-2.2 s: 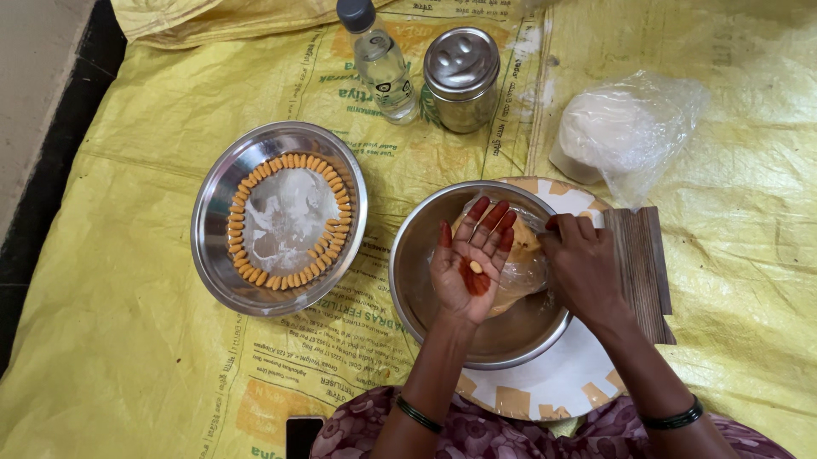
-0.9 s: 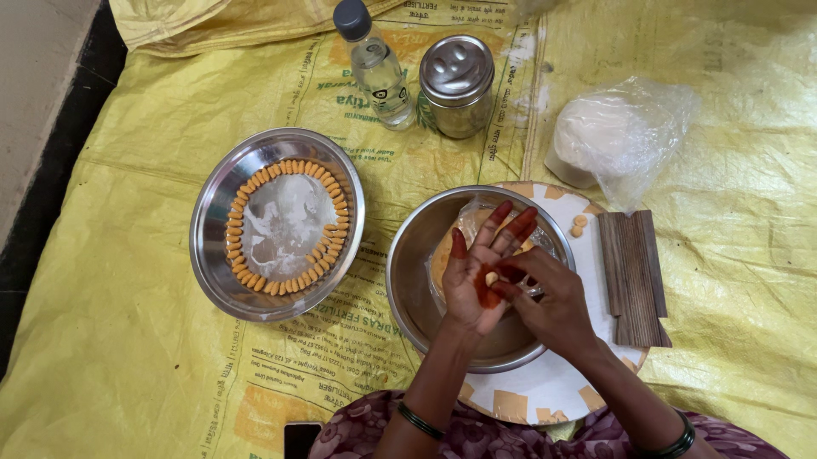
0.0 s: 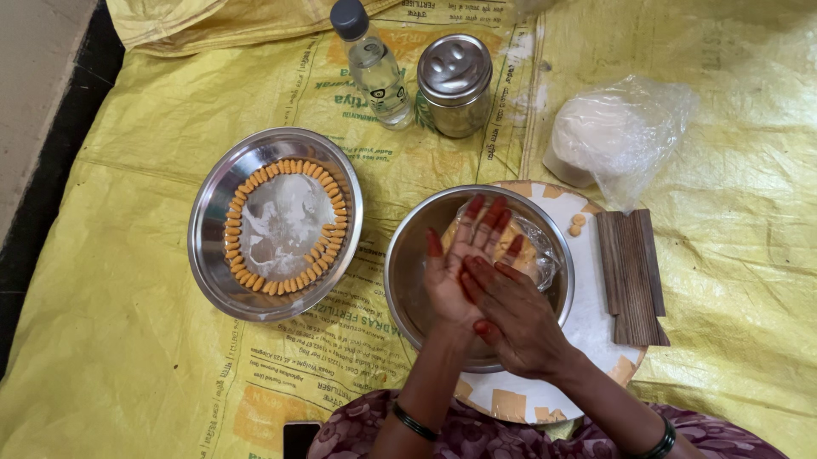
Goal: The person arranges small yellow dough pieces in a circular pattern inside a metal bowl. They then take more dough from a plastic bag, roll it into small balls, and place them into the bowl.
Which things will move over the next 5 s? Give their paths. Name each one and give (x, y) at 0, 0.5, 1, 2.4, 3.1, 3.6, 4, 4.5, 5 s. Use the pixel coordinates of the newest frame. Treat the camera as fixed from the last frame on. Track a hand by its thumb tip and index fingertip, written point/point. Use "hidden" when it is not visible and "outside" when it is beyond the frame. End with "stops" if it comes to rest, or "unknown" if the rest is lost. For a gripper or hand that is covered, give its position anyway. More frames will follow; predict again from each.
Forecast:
right hand: (479, 318)/(469, 278) (479, 320)/(470, 277) (489, 309)/(481, 267) (483, 320)/(471, 280) (484, 323)/(472, 282) (495, 310)/(484, 272) (497, 303)/(486, 267) (483, 316)/(472, 276) (476, 322)/(466, 277)

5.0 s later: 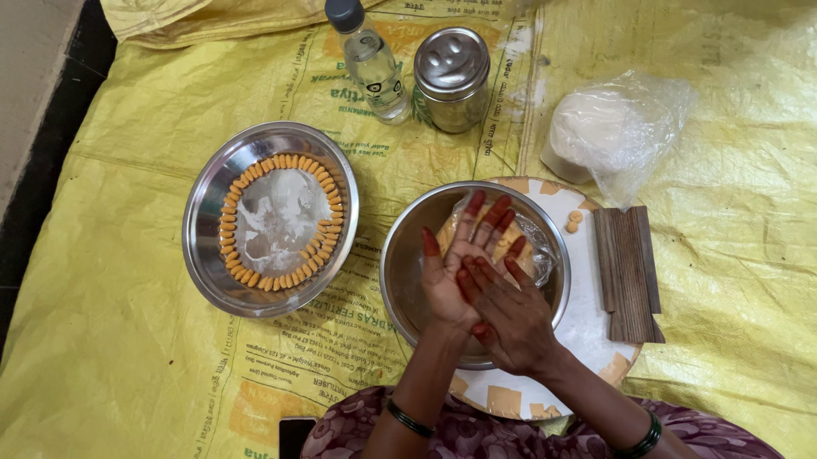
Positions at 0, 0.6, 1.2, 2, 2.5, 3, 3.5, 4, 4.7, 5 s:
small yellow dough ball: hidden (464, 274) hidden hidden (484, 275) (482, 276) (480, 277) (478, 278) (473, 273) (481, 272)
right hand: (475, 319)/(465, 274) (476, 311)/(471, 265) (479, 313)/(475, 269) (492, 318)/(480, 273) (497, 297)/(487, 270) (495, 294)/(489, 281) (491, 306)/(486, 271) (492, 313)/(480, 279) (482, 307)/(473, 268) (499, 279)/(488, 255)

